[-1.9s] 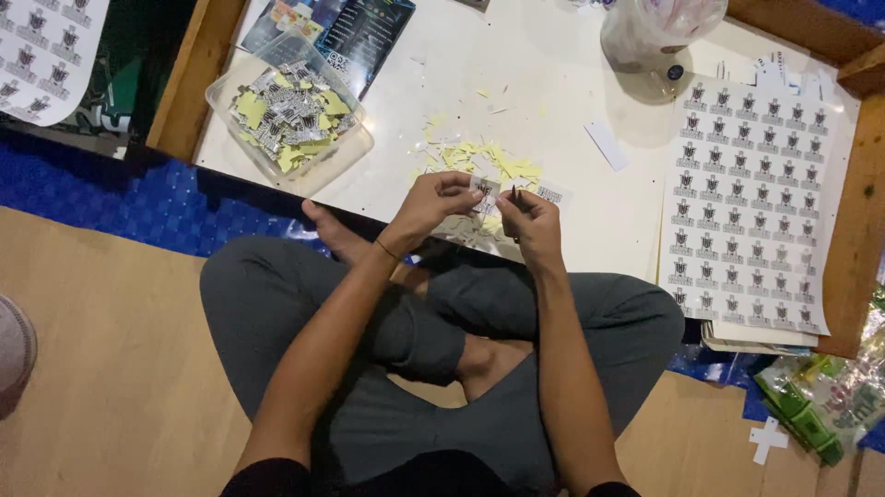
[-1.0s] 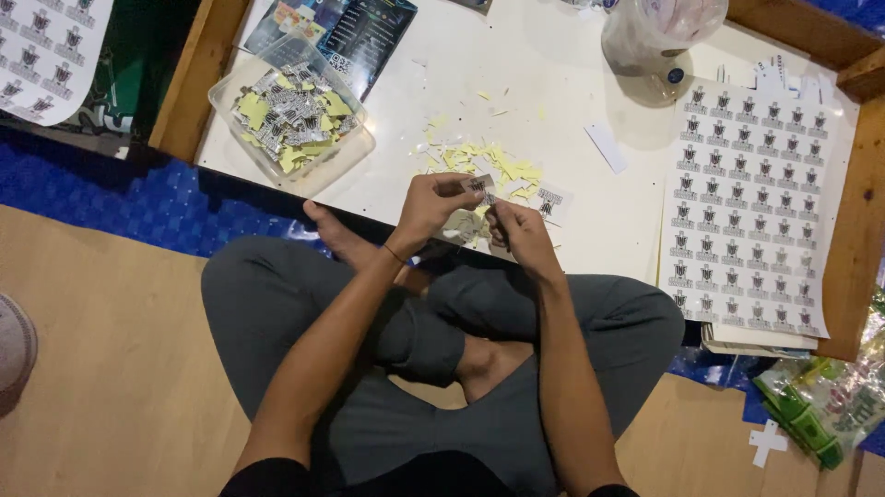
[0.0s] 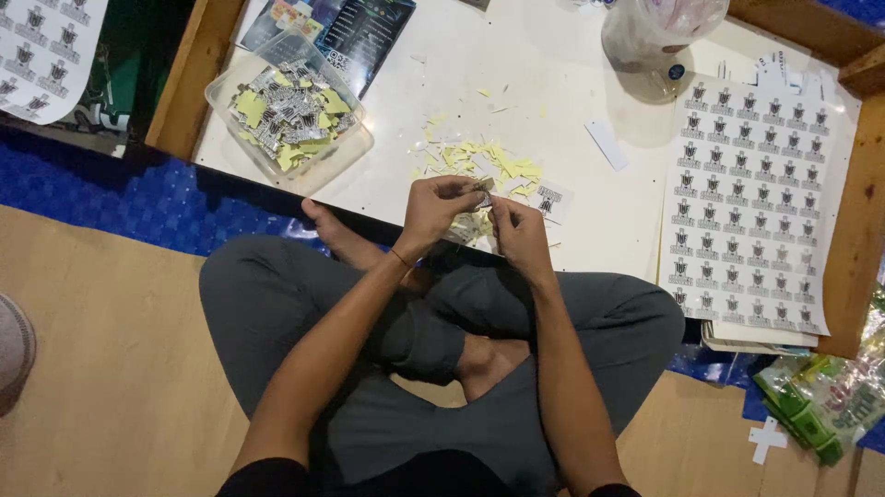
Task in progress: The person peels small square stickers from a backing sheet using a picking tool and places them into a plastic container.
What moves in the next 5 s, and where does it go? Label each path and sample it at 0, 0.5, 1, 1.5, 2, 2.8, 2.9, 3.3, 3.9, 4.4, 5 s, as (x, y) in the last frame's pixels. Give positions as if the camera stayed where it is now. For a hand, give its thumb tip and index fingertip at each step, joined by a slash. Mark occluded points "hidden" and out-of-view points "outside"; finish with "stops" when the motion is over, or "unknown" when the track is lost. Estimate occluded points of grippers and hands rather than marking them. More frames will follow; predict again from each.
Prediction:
small printed logo sticker: (480, 189) (478, 188) (482, 192) (489, 199) (454, 185) (480, 182) (482, 182) (484, 185) stops
small black picking tool (snips): (491, 204) (494, 205) (512, 203) (512, 203) (538, 200) (487, 211) (489, 211) (493, 210) stops
left hand: (485, 197)/(477, 182) (483, 195)/(474, 181) (481, 185)/(477, 175) (485, 194)/(488, 186) (450, 166)/(456, 160) (474, 179)/(477, 165) stops
right hand: (497, 196)/(496, 230) (497, 198)/(492, 226) (499, 188)/(492, 183) (502, 202)/(502, 195) (531, 193)/(522, 195) (494, 193)/(475, 214) (496, 192)/(481, 218) (500, 189)/(490, 218) (500, 191)/(494, 223) (500, 191)/(486, 220) (501, 193)/(487, 220)

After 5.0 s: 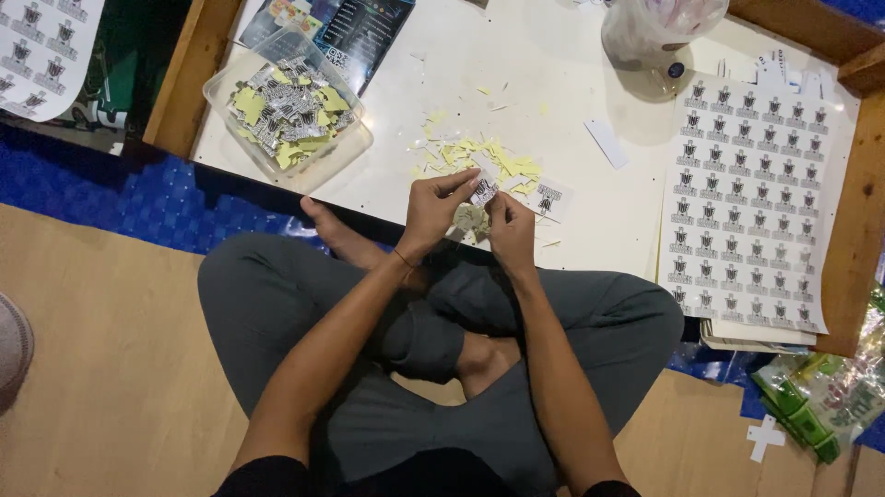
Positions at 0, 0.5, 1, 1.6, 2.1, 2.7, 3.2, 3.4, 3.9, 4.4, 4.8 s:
small printed logo sticker: (484, 188) (483, 188) (485, 190) (486, 194) (481, 197) (480, 201) (473, 191) (477, 185) (465, 171) (471, 178) (472, 178)
small black picking tool (snips): (494, 204) (495, 203) (496, 201) (496, 196) (505, 196) (507, 195) (499, 201) (512, 195) (484, 201) stops
left hand: (478, 180)/(478, 166) (478, 180)/(477, 166) (481, 185)/(478, 165) (483, 188)/(480, 166) (481, 185)/(481, 175) (486, 186)/(481, 182) (488, 192)/(485, 177) (481, 197)/(474, 200) (470, 174)/(466, 189) (475, 179)/(473, 194) (475, 179)/(474, 195)
right hand: (500, 191)/(487, 219) (501, 192)/(486, 217) (501, 194)/(486, 216) (500, 195)/(483, 208) (490, 188)/(484, 191) (493, 188)/(488, 198) (483, 195)/(479, 196) (493, 192)/(492, 197) (492, 193)/(475, 193) (492, 186)/(478, 217) (495, 188)/(482, 221)

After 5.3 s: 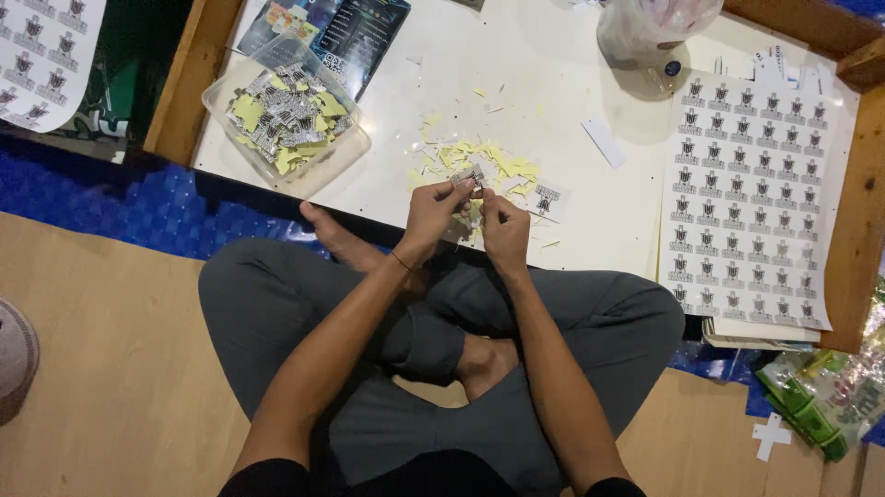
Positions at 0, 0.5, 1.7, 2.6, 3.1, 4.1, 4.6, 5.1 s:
small black picking tool (snips): (481, 197) (480, 197) (476, 201) (479, 199) (508, 201) (480, 199) stops
right hand: (490, 184)/(479, 218) (487, 186)/(473, 209) (484, 195)/(468, 204) (489, 193)/(475, 205) (489, 190)/(487, 194) (488, 190)/(469, 208) stops

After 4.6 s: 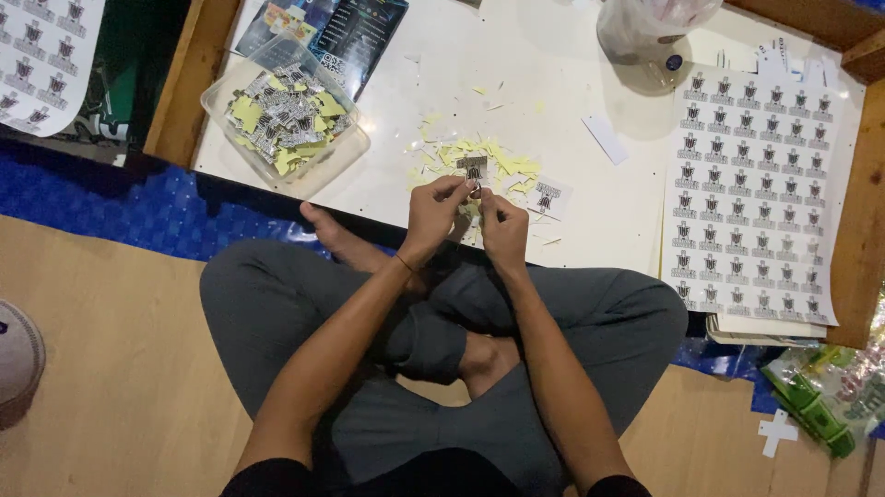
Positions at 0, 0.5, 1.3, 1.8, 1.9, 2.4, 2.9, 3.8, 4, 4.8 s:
small printed logo sticker: (472, 171) (472, 172) (494, 182) (476, 168) (480, 170) (484, 175) (484, 177) (471, 169) (471, 170) (468, 176)
small black picking tool (snips): (480, 197) (479, 197) (506, 200) (475, 195) stops
right hand: (489, 184)/(474, 209) (485, 189)/(470, 210) (492, 190)/(490, 201) (484, 193)/(467, 197) (483, 191)/(467, 200) (483, 187)/(476, 218) (480, 192)/(471, 206) (496, 190)/(476, 200) (487, 189)/(472, 208) (485, 188)/(473, 206)

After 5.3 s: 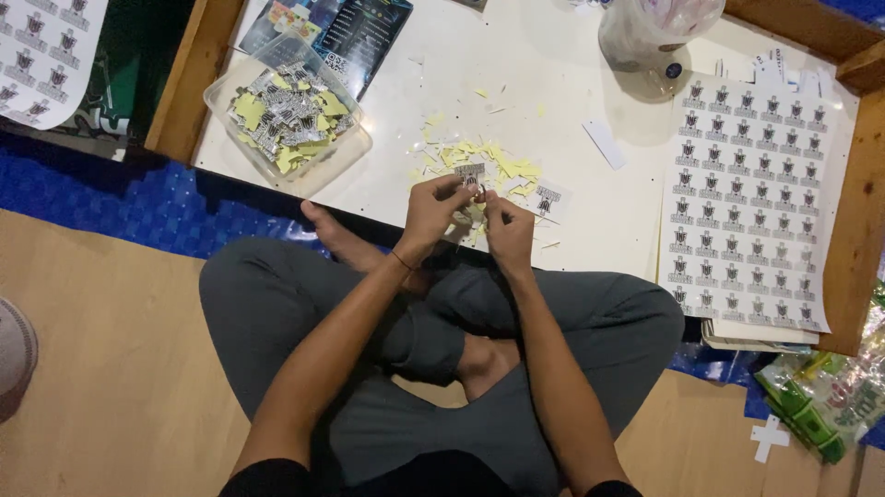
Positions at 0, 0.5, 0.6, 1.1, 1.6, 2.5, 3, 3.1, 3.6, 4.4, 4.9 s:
small black picking tool (snips): (484, 197) (484, 198) (485, 199) (484, 202) (485, 205) (484, 207) (483, 207) (483, 206) (507, 200) (477, 199) (479, 199)
right hand: (487, 191)/(481, 221) (491, 190)/(485, 225) (492, 190)/(485, 226) (490, 192)/(484, 226) (489, 191)/(483, 226) (489, 191)/(482, 231) (492, 191)/(483, 232) (492, 192)/(485, 230) (492, 190)/(489, 194) (484, 193)/(473, 206) (486, 195)/(473, 204)

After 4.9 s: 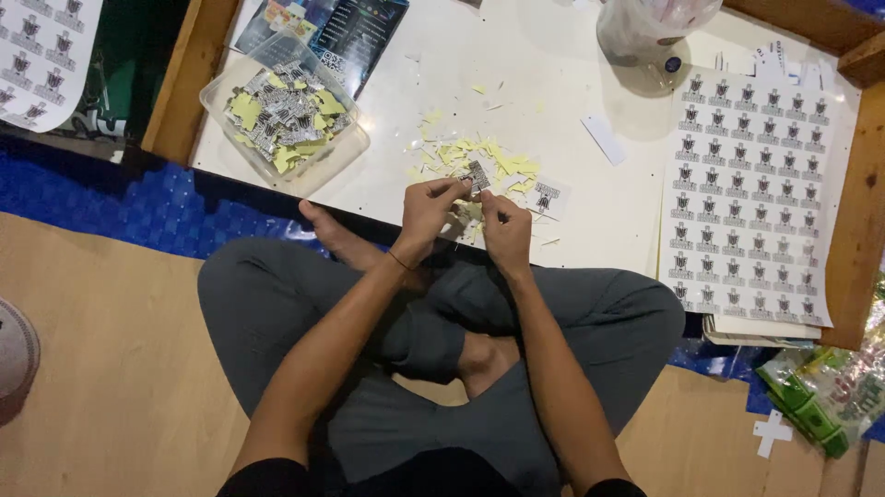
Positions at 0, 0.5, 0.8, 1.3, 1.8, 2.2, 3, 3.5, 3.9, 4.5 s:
small printed logo sticker: (474, 177) (471, 171) (477, 183) (485, 198) (485, 200) (487, 202) (483, 188) stops
small black picking tool (snips): (477, 197) (478, 197) (502, 202) (505, 191) (491, 196) (492, 195) (510, 200) (527, 192) (526, 198) (519, 199)
left hand: (471, 181)/(467, 184) (469, 176)/(468, 179) (476, 196)/(471, 169) (481, 201)/(477, 188) (485, 199)/(483, 197) (489, 203)/(485, 200) (479, 189)/(474, 188) (480, 190)/(472, 182) (474, 185)/(468, 178) (477, 187)/(479, 179)
right hand: (484, 193)/(471, 202) (487, 189)/(473, 194) (484, 192)/(485, 189) (497, 187)/(489, 193) (497, 179)/(477, 211) (503, 185)/(480, 179) (480, 194)/(486, 193) (515, 180)/(500, 191) (508, 184)/(498, 197) (495, 186)/(494, 195)

